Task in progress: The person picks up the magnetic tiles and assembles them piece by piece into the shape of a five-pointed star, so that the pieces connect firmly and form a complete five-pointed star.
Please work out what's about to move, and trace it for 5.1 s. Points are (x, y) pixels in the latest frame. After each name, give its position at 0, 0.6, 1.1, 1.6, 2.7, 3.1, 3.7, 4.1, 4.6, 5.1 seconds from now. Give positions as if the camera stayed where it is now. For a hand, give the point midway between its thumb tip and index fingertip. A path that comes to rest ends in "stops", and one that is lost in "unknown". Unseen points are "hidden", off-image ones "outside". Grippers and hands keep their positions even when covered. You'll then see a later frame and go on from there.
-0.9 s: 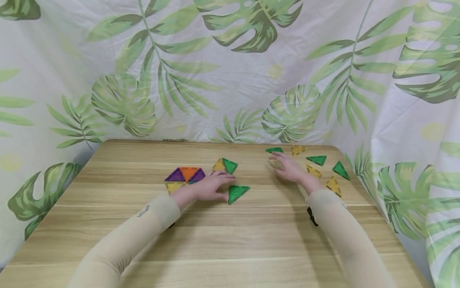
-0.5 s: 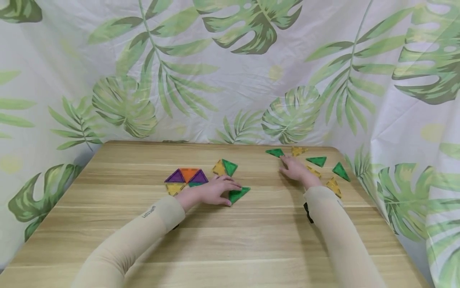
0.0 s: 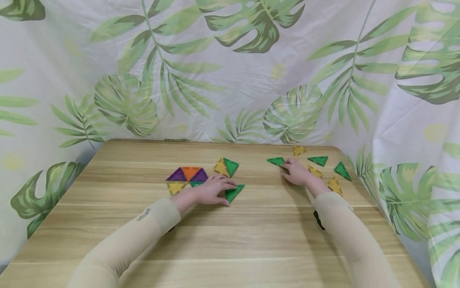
green triangular magnetic tile: (234, 193) (231, 193) (230, 193) (231, 193) (228, 194) (224, 194) (220, 194) stops
green triangular magnetic tile: (277, 162) (269, 182) (261, 189) (252, 195) (239, 195) (233, 196) (229, 196) stops
yellow triangular magnetic tile: hidden hidden (323, 197) (323, 197) (323, 197) (323, 197) (321, 195) (314, 194) (295, 191) (276, 187)
left hand: (225, 194) (223, 195) (222, 194) (224, 193) (222, 194) (216, 195) (212, 194) stops
right hand: (272, 169) (263, 188) (254, 187) (244, 196) (255, 185) (282, 181) (306, 187) (300, 185) (282, 188) (264, 186)

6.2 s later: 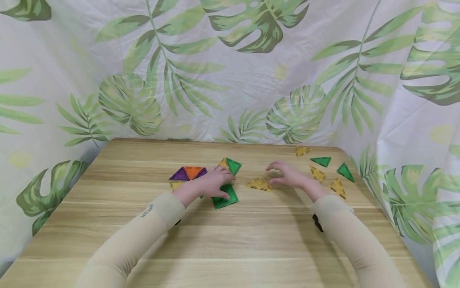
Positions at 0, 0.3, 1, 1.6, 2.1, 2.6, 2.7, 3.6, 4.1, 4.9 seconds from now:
yellow triangular magnetic tile: (259, 185) (259, 185) (257, 183) (255, 184) (251, 182) (251, 183) (250, 183) (247, 186) stops
yellow triangular magnetic tile: (318, 174) (318, 174) (315, 174) (300, 176) (291, 181) (283, 185) (280, 186) (257, 186) stops
left hand: (225, 187) (239, 188) (241, 190) (240, 190) (239, 185) (241, 182) (241, 182) (239, 188) (235, 187) (234, 186)
right hand: (259, 176) (291, 171) (305, 175) (291, 178) (279, 181) (271, 184) (267, 184) (246, 186) (263, 171) (284, 161)

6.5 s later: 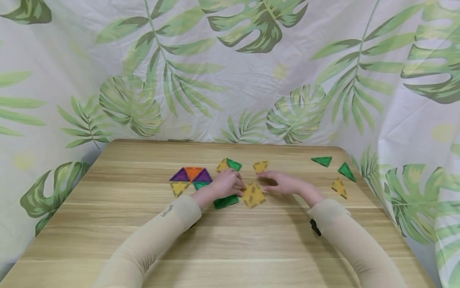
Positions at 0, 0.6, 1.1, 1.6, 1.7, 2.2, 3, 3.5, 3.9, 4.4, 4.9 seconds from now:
yellow triangular magnetic tile: (339, 187) (339, 187) (339, 187) (338, 186) (336, 186) (314, 182) (286, 177) (284, 176) (280, 176) (280, 175) (269, 174)
left hand: (236, 190) (242, 177) (245, 179) unknown
right hand: (252, 181) (264, 178) (307, 173) (326, 185) (325, 185) (303, 181) (278, 176) (276, 176) (272, 176) (274, 174) (263, 172)

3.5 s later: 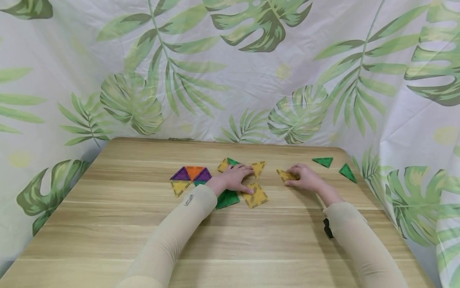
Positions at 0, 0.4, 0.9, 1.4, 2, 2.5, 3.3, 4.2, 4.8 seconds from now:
yellow triangular magnetic tile: (286, 176) (282, 176) (282, 176) (270, 175) (267, 171) stops
green triangular magnetic tile: (324, 162) (324, 162) (324, 162) (324, 162) (324, 162) (318, 161) (315, 166) (297, 178) (283, 188)
right hand: (277, 176) (274, 176) (275, 174) (264, 172) (267, 165) (302, 162) (302, 171) (286, 181) (273, 188)

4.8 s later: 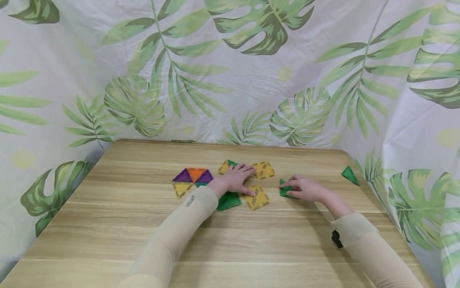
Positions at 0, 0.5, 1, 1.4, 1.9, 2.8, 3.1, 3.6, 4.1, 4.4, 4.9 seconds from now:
green triangular magnetic tile: (349, 174) (349, 174) (347, 172) (340, 173) (321, 174) (315, 177) (314, 181) (313, 179) (305, 184) (299, 185) (289, 188)
left hand: (247, 180) (264, 196) (264, 204) (262, 203) unknown
right hand: (275, 190) (297, 173) (333, 176) (328, 177) (314, 180) (305, 177) (303, 180) (303, 175) (294, 181) (289, 183) (278, 185)

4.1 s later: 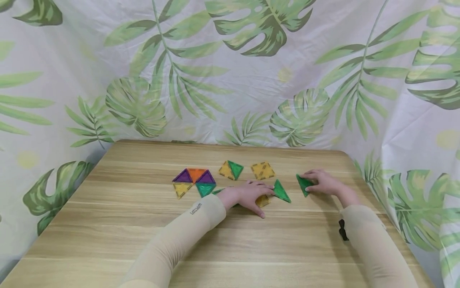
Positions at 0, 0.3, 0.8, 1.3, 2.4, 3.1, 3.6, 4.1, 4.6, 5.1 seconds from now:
green triangular magnetic tile: (217, 192) (217, 192) (217, 192) (217, 192) (217, 192) (217, 192) (217, 192) (217, 192) (217, 192) (229, 207)
green triangular magnetic tile: (304, 184) (298, 186) (289, 188) stops
right hand: (293, 182) (288, 183) (278, 185) (267, 175) (199, 180) (201, 181) (202, 180) (201, 181) (203, 182) (212, 192)

